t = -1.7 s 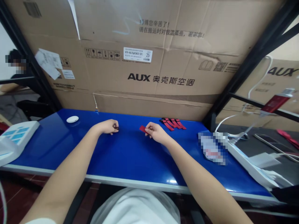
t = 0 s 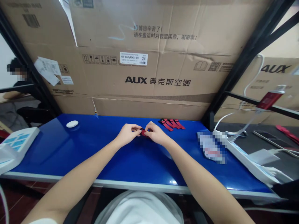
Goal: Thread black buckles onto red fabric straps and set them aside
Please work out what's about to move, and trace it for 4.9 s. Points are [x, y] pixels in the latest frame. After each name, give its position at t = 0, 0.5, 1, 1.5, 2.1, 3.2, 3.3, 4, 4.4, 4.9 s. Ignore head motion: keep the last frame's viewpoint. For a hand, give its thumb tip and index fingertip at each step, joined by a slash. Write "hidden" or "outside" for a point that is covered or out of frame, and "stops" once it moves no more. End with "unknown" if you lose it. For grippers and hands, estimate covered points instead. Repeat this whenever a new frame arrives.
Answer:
red fabric strap: [144, 133] [144, 130] [142, 132] [139, 132] [141, 128] [140, 127] [141, 128] [139, 128] [142, 128] [140, 130]
black plastic buckle: [142, 131] [142, 130] [137, 129] [134, 128] [142, 127] [143, 127] [144, 128] [142, 128] [143, 128] [145, 131]
left hand: [143, 132]/[143, 129] [142, 129]/[141, 127] [138, 129]/[135, 127] [136, 125]/[134, 126] [142, 126]/[140, 123] [143, 130]/[142, 124] [144, 131]/[143, 125] [142, 130]/[139, 125] [142, 130]/[140, 125] [138, 128]/[136, 127]
right hand: [144, 132]/[147, 134] [146, 128]/[146, 125] [149, 135]/[151, 134] [146, 130]/[144, 129] [143, 128]/[145, 129] [143, 128]/[145, 126] [143, 128]/[146, 126] [142, 131]/[142, 126] [141, 132]/[141, 127] [144, 136]/[143, 132]

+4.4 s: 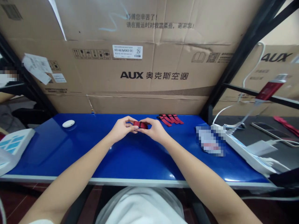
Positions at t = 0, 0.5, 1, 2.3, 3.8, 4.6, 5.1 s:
red fabric strap: [140, 125] [137, 127] [140, 130] [139, 129] [138, 136] [140, 136] [150, 124]
black plastic buckle: hidden [148, 128] [140, 124] [107, 131] stops
black plastic buckle: [140, 125] [142, 128] [140, 127] [97, 138] stops
left hand: [139, 127]/[137, 122] [135, 126]/[134, 124] [140, 136]/[143, 135] [134, 133]/[134, 126] [144, 139]/[143, 135] [141, 139]/[142, 135] [141, 139]/[141, 142]
right hand: [138, 130]/[138, 124] [141, 133]/[141, 130] [143, 130]/[145, 126] unknown

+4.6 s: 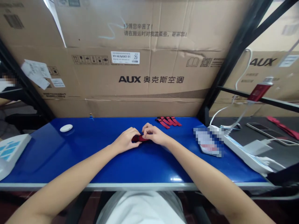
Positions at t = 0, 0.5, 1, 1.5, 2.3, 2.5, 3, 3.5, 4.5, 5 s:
red fabric strap: [139, 138] [148, 126] [134, 145] [115, 136] stops
red fabric strap: [164, 124] [164, 124] [164, 124] [159, 122] [142, 135] [140, 139] [140, 138] [147, 130] [139, 138] [117, 134]
left hand: [140, 142]/[141, 137] [140, 141]/[140, 145] [139, 135]/[139, 140] [117, 128]/[110, 128] [143, 139]/[142, 132] [146, 145]/[145, 138] [145, 143]/[145, 137] [147, 141]/[147, 131] [141, 136]/[135, 143] [112, 124]/[108, 128]
right hand: [143, 136]/[147, 138] [150, 124]/[151, 125] [140, 130]/[141, 132] [155, 133]/[157, 131] [148, 138]/[148, 134] [144, 143]/[145, 137] [143, 137]/[148, 139] [148, 127]/[149, 128] [142, 126]/[145, 129] [160, 128]/[162, 125]

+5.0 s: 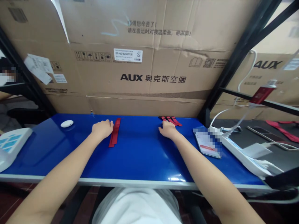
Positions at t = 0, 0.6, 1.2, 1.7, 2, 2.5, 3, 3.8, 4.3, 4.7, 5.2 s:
red fabric strap: [164, 120] [152, 127] [138, 135] [134, 137] [135, 139] [137, 136] [150, 123] [121, 129] [117, 132] [117, 132] hidden
red fabric strap: [171, 121] [171, 121] [171, 121] [171, 121] [171, 121] [171, 121] hidden hidden [170, 120] [170, 120] [145, 135]
black plastic buckle: hidden [151, 122] [145, 134] hidden hidden hidden hidden hidden hidden hidden [106, 125]
left hand: [112, 122]/[109, 125] [104, 128]/[101, 125] [142, 139]/[139, 135] [138, 141]/[136, 137] [140, 143]/[140, 138] [140, 140]/[140, 136] [143, 139]/[142, 144] [124, 122]/[121, 126] [113, 123]/[105, 123] [107, 128]/[101, 125] [135, 133]/[135, 130]
right hand: [160, 127]/[162, 124] [160, 131]/[151, 123] [142, 137]/[138, 132] [139, 141]/[139, 136] [140, 141]/[143, 139] [143, 135]/[146, 136] [156, 116]/[158, 118] [159, 122]/[160, 120] [162, 129]/[165, 125] [164, 127]/[170, 124] [153, 134]/[151, 128]

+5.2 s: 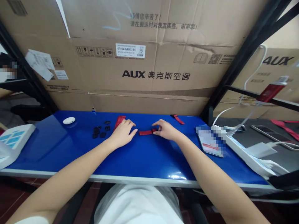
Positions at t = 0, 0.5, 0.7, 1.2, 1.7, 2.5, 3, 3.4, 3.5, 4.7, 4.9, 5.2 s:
red fabric strap: [146, 133] [143, 135] [144, 136] [141, 136] [150, 121] [140, 138] [120, 127] stops
red fabric strap: [179, 120] [179, 120] [179, 120] [179, 120] [179, 120] [179, 120] [177, 120] [176, 120] [173, 123] [143, 135] [143, 134] [145, 134]
black plastic buckle: [153, 131] hidden hidden hidden [147, 132] hidden hidden hidden hidden [107, 122] stops
left hand: [137, 130]/[136, 127] [146, 141]/[145, 136] [147, 141]/[148, 134] [145, 140]/[143, 135] [145, 137]/[144, 135] [143, 130]/[143, 137] [120, 118]/[116, 121] [114, 123]/[105, 122] [112, 123]/[103, 123] [147, 141]/[147, 135] [146, 138]/[147, 133] [146, 139]/[148, 132]
right hand: [155, 132]/[152, 126] [146, 136]/[148, 134] [148, 136]/[149, 135] [146, 136]/[150, 136] [152, 124]/[154, 124] [140, 126]/[143, 127] [168, 120]/[169, 119] [164, 126]/[168, 125] [158, 130]/[161, 127] [144, 134]/[145, 130] [145, 133]/[148, 130] [147, 132]/[150, 133]

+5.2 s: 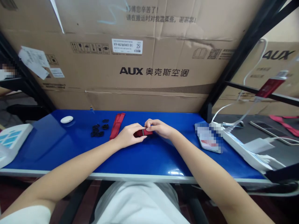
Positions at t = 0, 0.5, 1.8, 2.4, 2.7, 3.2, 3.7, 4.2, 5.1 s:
red fabric strap: [143, 132] [148, 123] [157, 125] [157, 126] [161, 144] [146, 130] [140, 128] [144, 128] [141, 128]
black plastic buckle: hidden [145, 129] [134, 128] [133, 125] [136, 127] [140, 128] hidden hidden hidden
black plastic buckle: [143, 132] [141, 129] hidden [128, 137] [128, 137] [128, 137] [128, 137] [132, 134] [140, 128]
left hand: [145, 137]/[147, 130] [144, 132]/[145, 128] [137, 130]/[135, 128] [137, 125]/[135, 123] [139, 127]/[139, 123] [141, 128]/[142, 123] [140, 130]/[140, 123] [135, 139]/[131, 135] [140, 128]/[140, 127]
right hand: [145, 130]/[149, 131] [151, 119]/[154, 122] [172, 127]/[166, 124] [146, 129]/[146, 128] [145, 129]/[146, 131] [143, 129]/[144, 132] [140, 127]/[142, 127] [144, 128]/[146, 129] [143, 127]/[144, 127]

